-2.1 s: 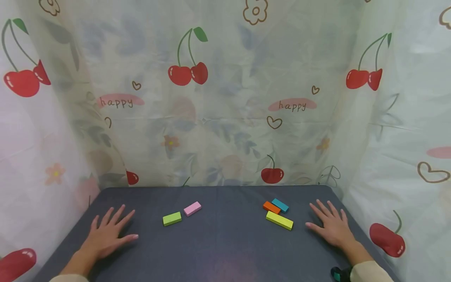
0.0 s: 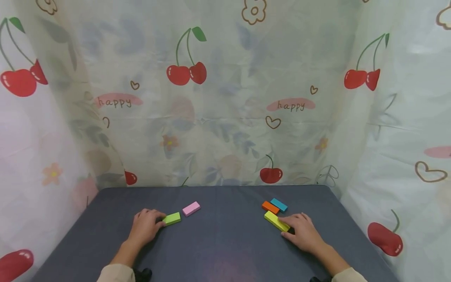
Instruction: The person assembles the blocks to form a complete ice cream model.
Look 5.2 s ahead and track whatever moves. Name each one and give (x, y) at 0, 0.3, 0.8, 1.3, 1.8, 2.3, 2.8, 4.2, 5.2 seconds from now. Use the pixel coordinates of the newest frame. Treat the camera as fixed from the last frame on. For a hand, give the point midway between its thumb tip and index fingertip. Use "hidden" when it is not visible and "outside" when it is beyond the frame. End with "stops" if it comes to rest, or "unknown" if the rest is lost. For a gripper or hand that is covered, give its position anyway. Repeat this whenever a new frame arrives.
long yellow block: (277, 221) (275, 223) (270, 226) (264, 229) (258, 231) (253, 234) (247, 236) (231, 242) (228, 242)
lime green block: (171, 219) (174, 220) (179, 221) (183, 222) (187, 221) (195, 220) (203, 221) (221, 223) (227, 224)
left hand: (168, 218) (170, 219) (175, 220) (179, 220) (184, 220) (191, 219) (199, 219) (216, 220) (221, 221)
right hand: (277, 223) (276, 226) (271, 229) (265, 232) (259, 234) (254, 237) (247, 240) (230, 247) (226, 248)

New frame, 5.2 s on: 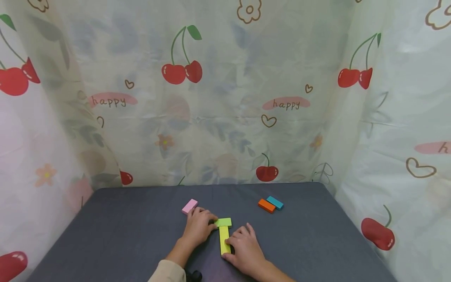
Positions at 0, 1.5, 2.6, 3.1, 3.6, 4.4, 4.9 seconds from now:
orange block: (266, 206) (266, 206) (265, 205) (259, 205) (252, 206) (241, 208) (234, 210)
left hand: (218, 220) (229, 236) stops
right hand: (223, 246) (248, 217) (262, 206) (256, 207) (250, 208) (239, 210) (233, 211)

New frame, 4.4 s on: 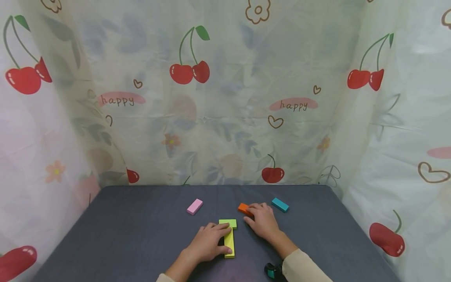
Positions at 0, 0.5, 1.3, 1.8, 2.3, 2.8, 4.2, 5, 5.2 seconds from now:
orange block: (246, 209) (239, 211) (230, 213) stops
right hand: (244, 211) (238, 212) (231, 214) (230, 215) (229, 215) (229, 215) (254, 208) (267, 203) (270, 203)

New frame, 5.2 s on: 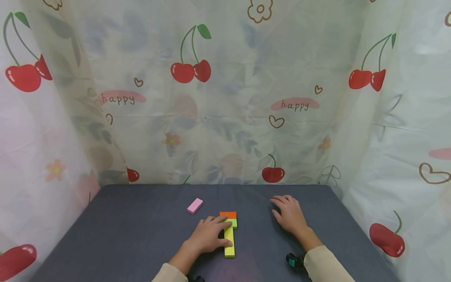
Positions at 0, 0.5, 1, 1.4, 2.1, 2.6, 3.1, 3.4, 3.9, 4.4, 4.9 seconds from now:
teal blue block: (280, 204) (279, 204) (276, 204) (270, 204) (256, 204) (247, 204) (238, 205) (233, 206) (228, 208) stops
right hand: (270, 203) (276, 204) (274, 205) (268, 204) (254, 205) (245, 205) (236, 206) (232, 207) (230, 207) (229, 208) (231, 212)

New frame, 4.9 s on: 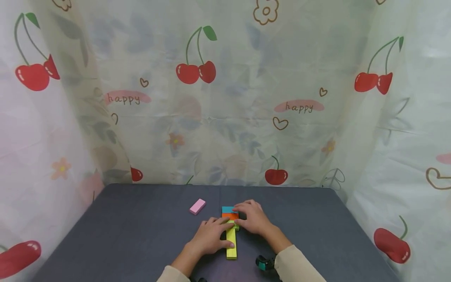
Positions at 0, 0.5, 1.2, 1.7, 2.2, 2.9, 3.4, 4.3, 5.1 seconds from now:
pink block: (198, 206) (198, 206) (198, 206) (198, 206) (199, 205) (208, 203) (215, 202) (226, 202) (230, 203)
left hand: (235, 231) (235, 231) (231, 228) (210, 217) (203, 216) (208, 211) (215, 210) (225, 209) (227, 210)

